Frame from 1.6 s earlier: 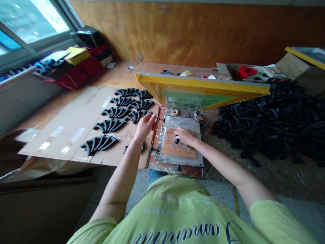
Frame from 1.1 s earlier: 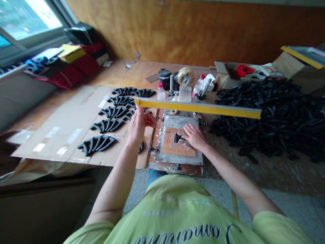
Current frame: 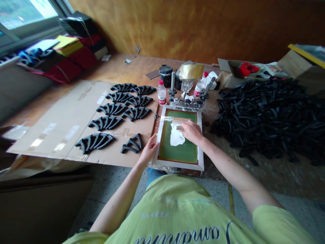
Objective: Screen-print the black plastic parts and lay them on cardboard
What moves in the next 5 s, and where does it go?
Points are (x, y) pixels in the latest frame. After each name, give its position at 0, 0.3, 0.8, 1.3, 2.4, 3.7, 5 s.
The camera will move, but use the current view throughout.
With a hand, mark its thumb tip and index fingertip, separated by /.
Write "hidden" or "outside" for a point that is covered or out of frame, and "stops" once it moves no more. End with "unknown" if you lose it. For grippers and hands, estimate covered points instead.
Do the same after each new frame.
yellow-edged screen printing frame: (179, 138) (179, 138) (179, 138) (190, 118) (204, 90) (204, 90) (184, 136)
small squeegee: (179, 124) (181, 143) (180, 137) (185, 101) stops
curved black plastic part: (125, 148) (125, 148) (125, 148) (125, 148) (125, 148) (132, 135) (132, 128)
curved black plastic part: (183, 139) (183, 139) (183, 139) (183, 139) (121, 157) (127, 137) (127, 130)
fanned bunch of black plastic parts: (136, 142) (136, 142) (136, 142) (136, 142) (136, 142) (143, 133) (141, 126)
left hand: (159, 143)/(156, 135) (160, 143)/(157, 136) (159, 142)/(157, 137) (146, 99)/(157, 103) (129, 152)/(135, 158) (147, 140)/(145, 138) (153, 127)/(156, 127)
right hand: (181, 130)/(181, 128) (185, 143)/(181, 145) (181, 140)/(178, 138) (203, 118)/(204, 119) (232, 125)/(229, 123) (199, 140)/(195, 135) unknown

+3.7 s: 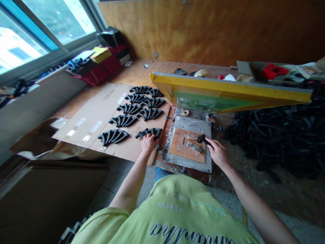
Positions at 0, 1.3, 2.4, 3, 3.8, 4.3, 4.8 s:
yellow-edged screen printing frame: (216, 95) (193, 139) (190, 140) (211, 98) (218, 94) stops
small squeegee: (197, 105) (197, 105) (189, 143) hidden hidden hidden hidden
curved black plastic part: (144, 134) (145, 127) (145, 127) (145, 127) (145, 127) hidden hidden
curved black plastic part: (140, 135) (141, 128) (141, 128) (141, 128) (141, 128) hidden hidden
curved black plastic part: (204, 140) hidden hidden (193, 142) (146, 136) (138, 134) (138, 133)
fanned bunch of black plastic parts: (154, 132) (153, 126) stops
left hand: (158, 139)/(156, 137) (164, 127)/(167, 128) (169, 142)/(168, 136) (159, 93)/(169, 98) (152, 134)/(153, 139) (144, 132)/(147, 137) (156, 131)/(150, 129)

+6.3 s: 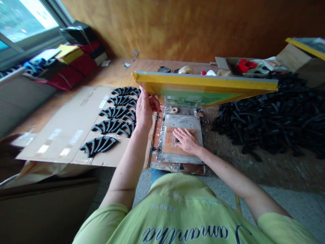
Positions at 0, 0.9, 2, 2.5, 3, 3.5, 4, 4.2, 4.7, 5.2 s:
yellow-edged screen printing frame: (197, 89) (181, 137) (189, 114) (178, 90) (178, 90) (189, 88) (181, 137) stops
small squeegee: hidden (180, 139) (186, 97) (186, 97) (186, 97) (186, 97) (186, 97) (182, 122) (183, 135) (184, 116)
curved black plastic part: (178, 139) hidden (185, 138) (167, 145) (143, 145) (146, 144) stops
curved black plastic part: hidden hidden hidden hidden (247, 134) (181, 138) hidden hidden hidden hidden
left hand: (141, 87)/(156, 95) (162, 143)/(159, 137) (145, 102)/(156, 107) (177, 143)/(180, 149) (148, 149)/(144, 154) (145, 90)/(154, 95) (162, 139)/(159, 134) (163, 141)/(160, 135) (161, 141)/(159, 137) (161, 137)/(159, 132)
right hand: (176, 145)/(173, 136) (187, 139)/(182, 140) (202, 121)/(204, 123) (175, 143)/(176, 144) (245, 133)/(249, 131) (183, 140)/(178, 137) (196, 120)/(197, 112) (182, 127)/(181, 124) (185, 139)/(182, 141) (185, 119)/(184, 107)

